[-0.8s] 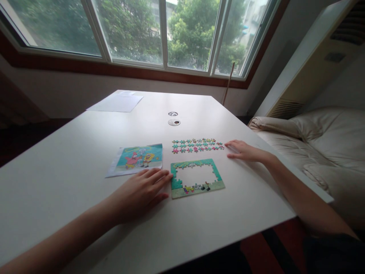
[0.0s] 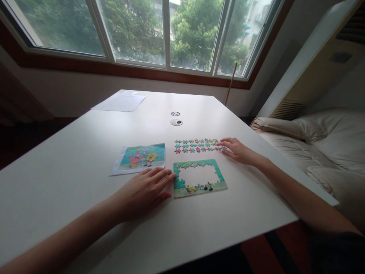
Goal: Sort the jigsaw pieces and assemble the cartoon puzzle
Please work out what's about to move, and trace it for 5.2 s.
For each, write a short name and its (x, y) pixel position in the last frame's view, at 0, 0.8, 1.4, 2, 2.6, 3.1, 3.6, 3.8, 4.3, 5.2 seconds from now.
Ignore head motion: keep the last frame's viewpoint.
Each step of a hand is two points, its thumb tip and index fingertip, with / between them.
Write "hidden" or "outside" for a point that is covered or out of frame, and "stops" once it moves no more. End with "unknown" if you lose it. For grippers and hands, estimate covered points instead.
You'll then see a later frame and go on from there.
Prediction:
teal jigsaw piece: (203, 145) (203, 145) (203, 145) (203, 145) (203, 144) (181, 166) (181, 169) stops
right hand: (222, 151)/(216, 146) (206, 144)/(204, 144) (203, 145)/(202, 145) (206, 140)/(206, 141) (203, 147)/(204, 145) (183, 169)/(182, 167) (183, 170)/(179, 163) (184, 172)/(180, 169) (183, 173)/(179, 167) (181, 176)/(181, 171)

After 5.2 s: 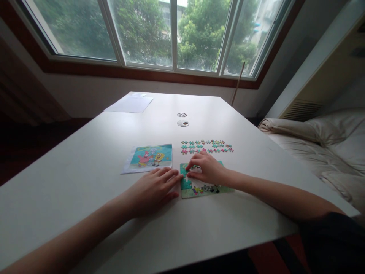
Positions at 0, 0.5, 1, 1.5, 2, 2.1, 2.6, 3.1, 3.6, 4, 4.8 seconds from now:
teal and pink jigsaw piece: (210, 151) (210, 151) (210, 151) (210, 151) (211, 151) (211, 150) (208, 151) (187, 176) stops
left hand: (177, 192)/(184, 178) (176, 193)/(183, 179) (176, 192)/(184, 181) (175, 193)/(184, 182) (176, 194)/(184, 182) (175, 194)/(184, 181) (176, 195)/(184, 182) (176, 195)/(184, 182) (175, 195)/(184, 182) (183, 202)/(191, 185) (183, 205)/(193, 187)
right hand: (188, 176)/(188, 171) (231, 182)/(217, 157) (235, 192)/(219, 161) (235, 189)/(219, 160) (211, 152)/(209, 150) (211, 152)/(210, 151) (208, 154)/(208, 152) (188, 176)/(188, 175) (189, 176)/(191, 171) (225, 182)/(214, 159) unknown

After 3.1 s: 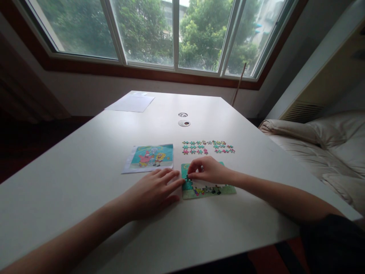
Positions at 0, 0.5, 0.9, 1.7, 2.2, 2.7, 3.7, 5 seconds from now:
bright pink jigsaw piece: (205, 151) (205, 151) (205, 151) (205, 151) (205, 151) (206, 151) (202, 181) (201, 183)
left hand: (177, 196)/(186, 183) (176, 196)/(185, 183) (184, 203)/(192, 186) (184, 206)/(194, 188) (186, 214)/(193, 196) stops
right hand: (189, 177)/(189, 176) (190, 177)/(192, 172) (227, 184)/(215, 160) unknown

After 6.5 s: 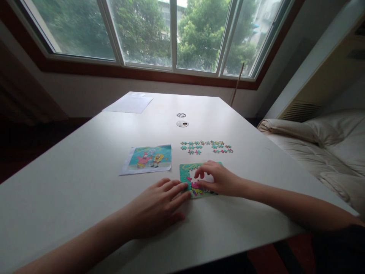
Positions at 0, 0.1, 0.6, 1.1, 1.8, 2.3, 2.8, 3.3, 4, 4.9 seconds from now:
pink patterned jigsaw piece: (230, 151) (230, 151) (230, 151) (230, 152) (234, 154) (203, 169) (197, 176) (198, 177) (197, 178) (199, 180)
left hand: (183, 214)/(192, 196) (184, 214)/(192, 196) (195, 208)/(204, 197) (198, 209)/(206, 198) (199, 213)/(205, 202) stops
right hand: (197, 185)/(196, 180) (204, 184)/(202, 179) (227, 186)/(220, 172) (230, 157)/(227, 156) (234, 158)/(234, 155) (206, 172)/(203, 169) (200, 176)/(196, 176) (199, 178)/(198, 177) (202, 179)/(196, 179) (200, 184)/(197, 184)

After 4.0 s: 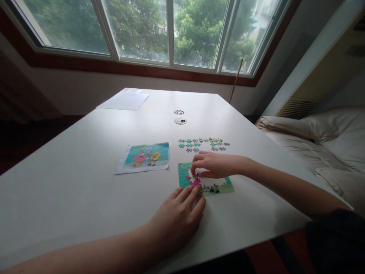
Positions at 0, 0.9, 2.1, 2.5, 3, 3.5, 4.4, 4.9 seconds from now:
pink patterned jigsaw piece: (195, 177) (197, 179) (194, 176) (193, 177) (193, 169) (207, 169) (213, 174) (196, 176)
right hand: (201, 177)/(195, 177) (199, 182)/(195, 182) (196, 175)/(192, 178) (196, 180)/(192, 182) (195, 169)/(191, 171) (208, 171)/(208, 171) (213, 178)/(214, 174) (197, 176)/(198, 174)

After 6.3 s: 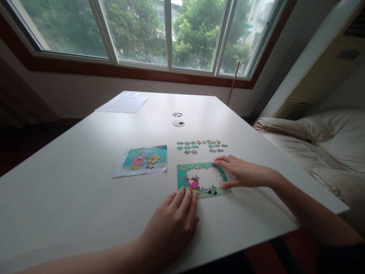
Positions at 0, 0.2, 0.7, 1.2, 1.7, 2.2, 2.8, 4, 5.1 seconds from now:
turquoise jigsaw piece with pink tip: (194, 152) (194, 152) (194, 152) (198, 155) (199, 156) (197, 158) (198, 159) (191, 171) (194, 173)
left hand: (196, 214)/(198, 197) (195, 214)/(197, 197) (196, 214)/(198, 198) (198, 215)/(199, 197) (197, 215)/(199, 197) (197, 215)/(199, 197) (196, 215)/(200, 197) (191, 197)/(190, 182) (191, 205)/(195, 193)
right hand: (223, 188)/(212, 164) (224, 162)/(218, 153) (206, 153)/(201, 152) (200, 157)/(199, 155) (202, 154)/(198, 153) (202, 154)/(195, 155) (201, 161)/(197, 159) (193, 170)/(191, 171) (223, 153)/(222, 150)

